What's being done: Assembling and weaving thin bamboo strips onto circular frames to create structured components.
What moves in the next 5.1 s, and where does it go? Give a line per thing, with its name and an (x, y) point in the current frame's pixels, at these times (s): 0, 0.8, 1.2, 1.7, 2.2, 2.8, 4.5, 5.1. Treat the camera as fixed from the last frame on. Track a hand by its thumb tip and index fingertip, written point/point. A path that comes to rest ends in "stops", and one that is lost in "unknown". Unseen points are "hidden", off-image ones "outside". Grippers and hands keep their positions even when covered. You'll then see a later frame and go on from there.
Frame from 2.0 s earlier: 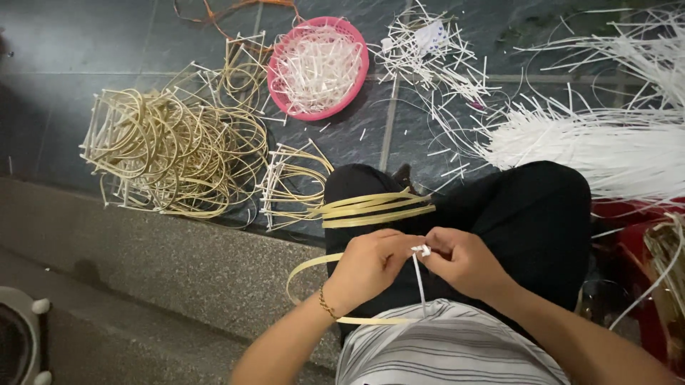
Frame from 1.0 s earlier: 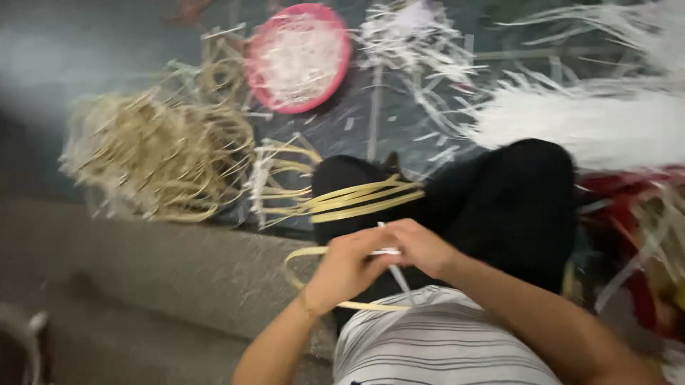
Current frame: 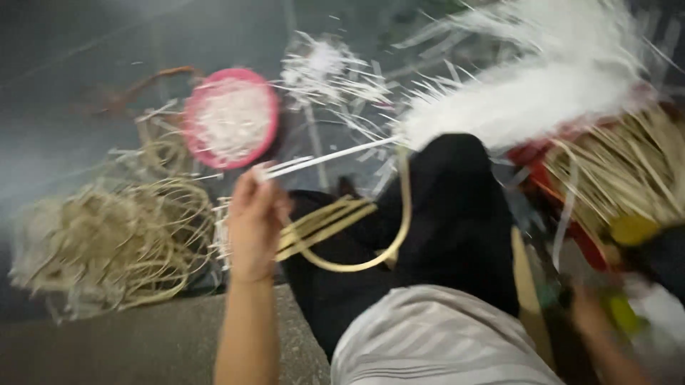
bamboo arch frame with white bindings: (348, 219) (237, 187) (254, 210) (275, 282) (284, 289) (300, 274) (116, 319) (116, 319)
green-handled scissors: hidden (537, 246) (463, 256) (439, 253) (437, 240) (477, 235) hidden hidden
long flat bamboo strip: hidden hidden hidden hidden hidden hidden (274, 255) (159, 244)
left hand: (268, 182)/(269, 168) (335, 229)/(322, 223) (342, 248)/(340, 245) (323, 194)/(321, 167) (324, 201)/(323, 171) (365, 210)/(362, 195) (281, 249)/(272, 238) (150, 351)/(152, 336)
right hand: (561, 296)/(564, 278) (538, 262)/(529, 234) (460, 276)/(453, 245) (462, 258)/(433, 261) (466, 240)/(429, 256) (484, 255)/(476, 252) (523, 187)/(531, 175) (422, 247)/(406, 208)

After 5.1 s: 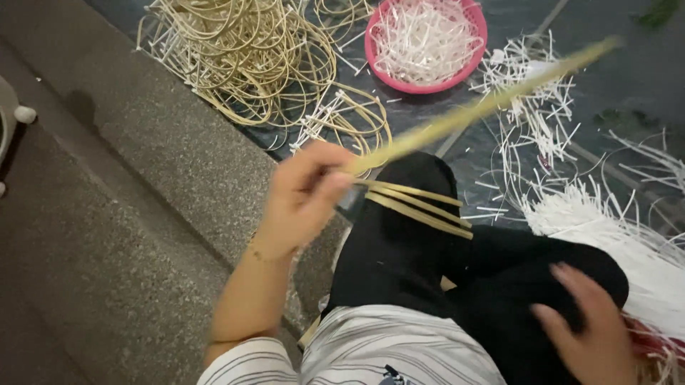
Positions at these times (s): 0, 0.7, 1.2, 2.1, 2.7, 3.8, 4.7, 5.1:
long flat bamboo strip: (466, 115) (336, 286) hidden hidden hidden (381, 248) (363, 199) (363, 209)
short bamboo crosspiece with bent ends: hidden hidden hidden outside (439, 245) (598, 287) (460, 267) (464, 273)
left hand: (357, 183)/(358, 171) (388, 168)/(395, 128) (434, 254)/(450, 228) (424, 219)/(432, 204) (421, 234)/(425, 221) (356, 113)/(371, 119) (456, 176)/(464, 173) (481, 242)/(490, 235)
right hand: (537, 310)/(559, 270) (392, 327)/(377, 294) outside outside (469, 271)/(457, 248) (638, 289)/(611, 280) (460, 260)/(452, 260) (458, 267)/(449, 266)

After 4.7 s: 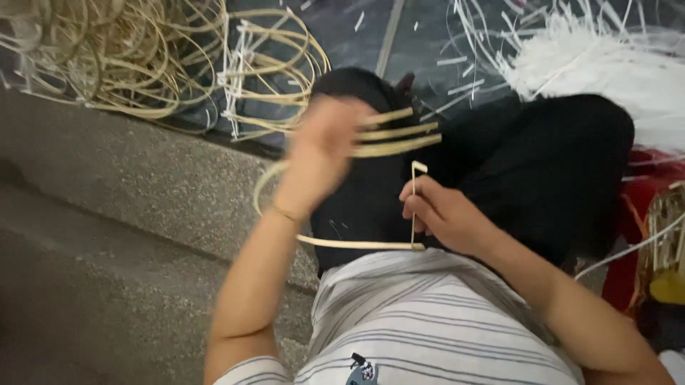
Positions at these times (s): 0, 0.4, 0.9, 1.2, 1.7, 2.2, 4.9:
long flat bamboo strip: (262, 198) (273, 205) (276, 202) (278, 205) (278, 207) (285, 200) hidden
short bamboo crosspiece with bent ends: (413, 205) (414, 215) (414, 216) (415, 221) (413, 222) (415, 225) hidden
left hand: (354, 123)/(360, 115) (413, 180)/(421, 167) (415, 180)/(424, 169) (414, 184)/(420, 176) (416, 188)/(419, 180) (409, 192)/(412, 182) (378, 165)/(376, 168)
right hand: (410, 200)/(404, 201) (412, 207)/(405, 207) (424, 192)/(430, 184) (424, 193)/(429, 179) (428, 185)/(427, 176) (424, 190)/(422, 179) (499, 129)/(494, 126)

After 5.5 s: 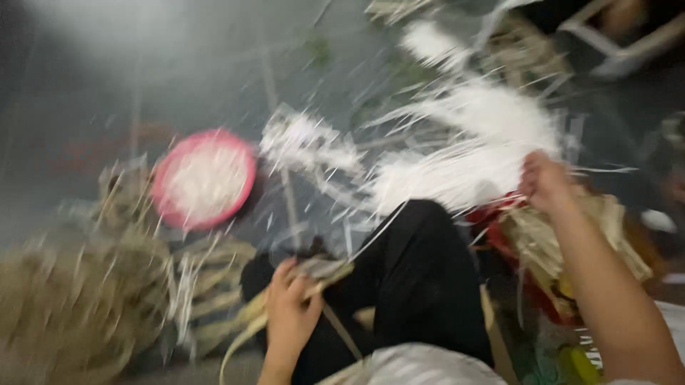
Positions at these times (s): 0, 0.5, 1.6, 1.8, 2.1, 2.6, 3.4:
long flat bamboo strip: (230, 351) (214, 380) (214, 379) (215, 380) outside (219, 359) (214, 377)
white binding strip: (391, 219) (374, 247) (325, 272) (355, 276) (331, 285) (341, 262) (323, 274)
left hand: (316, 288)/(310, 278) (323, 293)/(319, 283) (322, 296)/(322, 289) (324, 295)/(320, 289) (331, 302)/(331, 288) (332, 293)/(325, 287) (321, 287)/(327, 281)
right hand: (529, 159)/(525, 165) (355, 287)/(351, 275) (329, 282)/(325, 280) (340, 310)/(345, 308) (326, 276)/(336, 281) (332, 288)/(324, 280) (332, 273)/(330, 276)

